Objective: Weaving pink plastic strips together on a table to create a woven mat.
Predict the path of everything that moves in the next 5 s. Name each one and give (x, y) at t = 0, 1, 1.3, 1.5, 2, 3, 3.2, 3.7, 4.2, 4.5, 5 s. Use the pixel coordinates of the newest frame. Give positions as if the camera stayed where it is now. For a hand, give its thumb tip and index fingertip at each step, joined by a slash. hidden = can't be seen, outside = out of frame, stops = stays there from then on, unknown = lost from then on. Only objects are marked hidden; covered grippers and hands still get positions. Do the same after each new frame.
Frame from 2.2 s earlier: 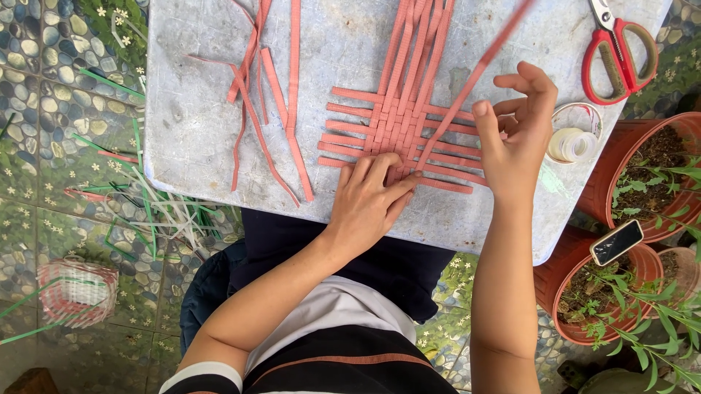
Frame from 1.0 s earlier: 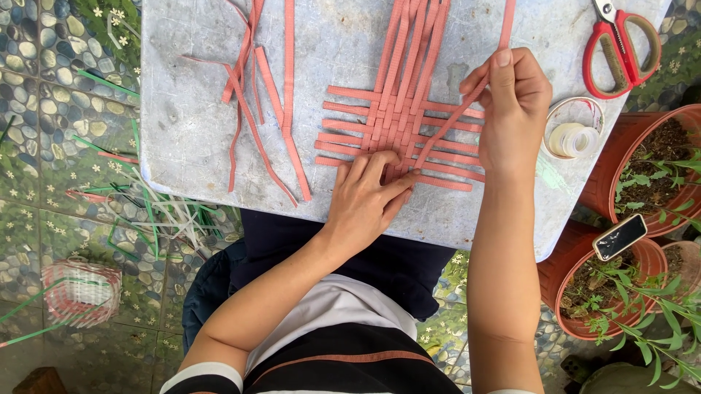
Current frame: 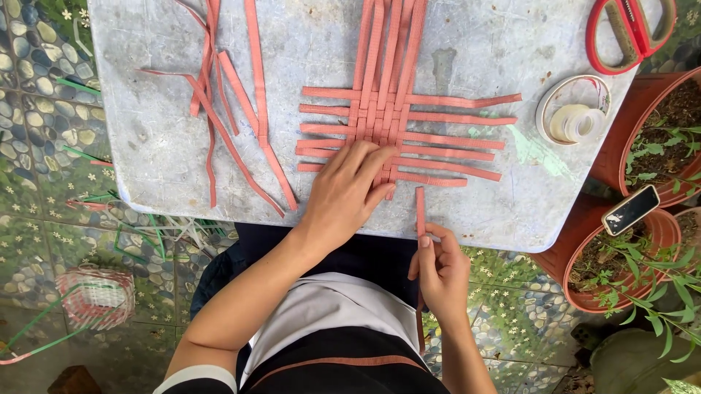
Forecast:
long pink plastic strip: (422, 268) (432, 270) (427, 255) (426, 248) (426, 248) (425, 240) (429, 236) (423, 225) (431, 222) (426, 220) (425, 215)
left hand: (392, 184)/(397, 150) (392, 184)/(404, 159) (392, 185)/(404, 165) (392, 184)/(404, 165) (393, 184)/(405, 164) (390, 192)/(418, 141) (390, 192)/(419, 139) (390, 190)/(418, 139) (394, 186)/(413, 120) (391, 165)/(413, 104) (424, 131)/(433, 112)
right hand: (426, 239)/(418, 230) (432, 222)/(427, 213) (428, 214)/(421, 215) (430, 202)/(421, 212) (435, 208)/(423, 213) (437, 197)/(431, 193) (434, 193)/(425, 193) (430, 203)/(421, 203) (434, 212)/(428, 203) (430, 199)/(422, 195) (429, 198)/(423, 200)

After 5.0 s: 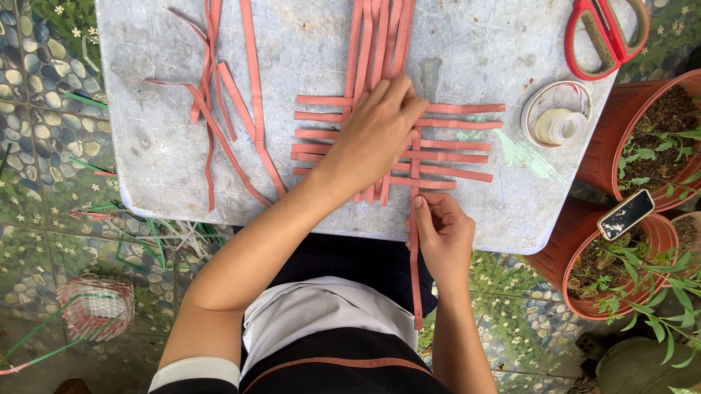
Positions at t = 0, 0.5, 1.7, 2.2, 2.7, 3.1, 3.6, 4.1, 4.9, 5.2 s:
long pink plastic strip: (414, 217) (410, 208) (410, 179) (407, 141) (407, 125) (410, 109) (410, 105) (403, 106) stops
left hand: (410, 135)/(418, 117) (417, 146)/(412, 118) (382, 131)/(409, 111) (390, 144)/(407, 118) (391, 153)/(409, 118) (392, 153)/(411, 125) (376, 152)/(415, 130) (378, 146)/(404, 139) (403, 144)/(388, 145) (399, 148)/(393, 147)
right hand: (417, 200)/(413, 202) (413, 206)/(410, 206) (409, 210)/(405, 212) (407, 222)/(402, 225) (402, 217)/(394, 225) (403, 208)/(398, 205) (399, 204)/(399, 191) (397, 203)/(400, 201) (394, 200)/(394, 200) (392, 203)/(394, 202)

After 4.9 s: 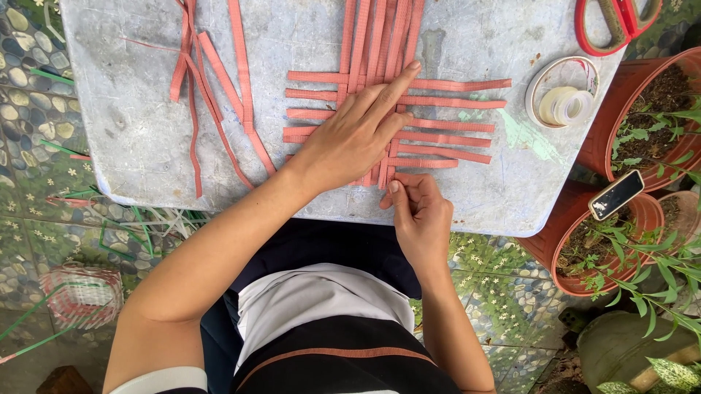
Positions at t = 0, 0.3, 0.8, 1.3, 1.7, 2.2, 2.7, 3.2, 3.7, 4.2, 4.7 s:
left hand: (405, 123)/(389, 125) (401, 128)/(394, 127) (380, 193)/(379, 171) (385, 188)/(380, 177) (374, 179)/(380, 176) (372, 181)/(375, 185) (376, 182)/(375, 180) (376, 186)/(374, 181) (376, 186)/(375, 180) (378, 186)/(373, 183) (377, 191)/(373, 186)
right hand: (394, 183)/(395, 183) (393, 187)/(394, 185) (419, 151)/(414, 135) (397, 135)/(403, 112) (396, 135)/(404, 109) (394, 135)/(402, 109) (387, 148)/(403, 109) (383, 173)/(388, 119) (379, 177)/(389, 117) (381, 175)/(390, 114) (381, 173)/(393, 112)

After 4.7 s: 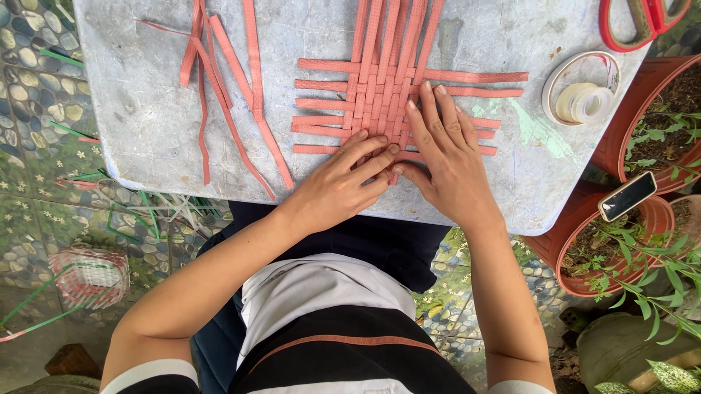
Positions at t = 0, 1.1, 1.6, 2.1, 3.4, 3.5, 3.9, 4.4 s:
pink woven mat: (381, 101) (381, 103) (379, 101) (381, 102) (377, 114) stops
left hand: (386, 184)/(382, 179) (383, 184)/(386, 177) (377, 180)/(390, 157) (369, 168)/(378, 174) (380, 185)/(382, 196) (379, 185)/(381, 197) (379, 182)/(379, 198) (376, 188)/(377, 199)
right hand: (391, 166)/(406, 104) (394, 158)/(410, 104) (390, 159)/(413, 101) (407, 158)/(403, 114) (403, 169)/(408, 116) (390, 157)/(405, 113) (389, 150)/(389, 126) (388, 148)/(388, 124)

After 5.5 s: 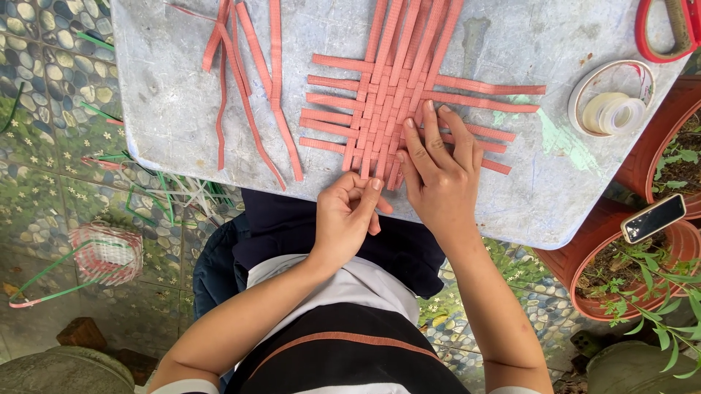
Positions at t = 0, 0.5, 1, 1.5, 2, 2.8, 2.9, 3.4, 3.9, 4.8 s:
left hand: (377, 180)/(382, 191) (379, 185)/(382, 194) (379, 190)/(381, 199) (375, 193)/(385, 172) (375, 183)/(387, 167) (377, 183)/(373, 187) (377, 182)/(371, 188) (367, 192)/(376, 185) (361, 157)/(385, 137) (356, 154)/(376, 144)
right hand: (402, 149)/(405, 123) (401, 149)/(405, 125) (401, 149)/(404, 126) (401, 152)/(404, 125) (389, 175)/(406, 125) (384, 173)/(405, 124) (384, 173)/(405, 125) (391, 171)/(403, 128) (411, 179)/(404, 127) (413, 170)/(402, 125)

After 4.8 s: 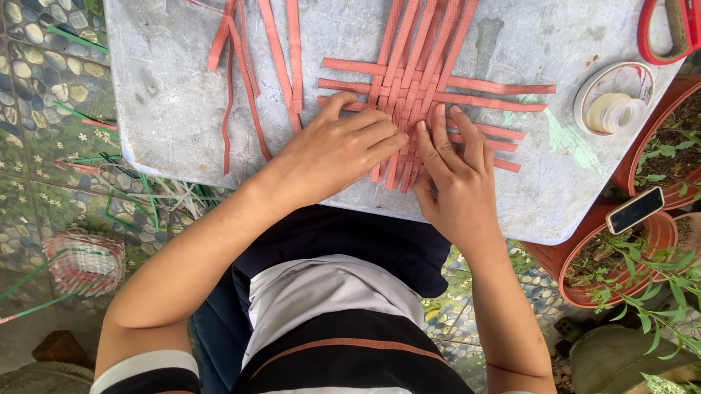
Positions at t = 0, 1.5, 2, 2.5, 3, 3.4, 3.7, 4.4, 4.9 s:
left hand: (370, 157)/(392, 146) (382, 182)/(385, 173) (384, 188)/(385, 175) (386, 192)/(384, 175) (379, 193)/(378, 185) (370, 171)/(377, 170) (358, 173)/(368, 184) (366, 182)/(366, 183) (355, 158)/(362, 160)
right hand: (427, 172)/(418, 126) (397, 163)/(419, 127) (394, 160)/(418, 125) (393, 161)/(418, 125) (392, 164)/(417, 126) (386, 172)/(417, 127) (385, 167)/(416, 128) (394, 163)/(416, 127) (381, 170)/(416, 127)

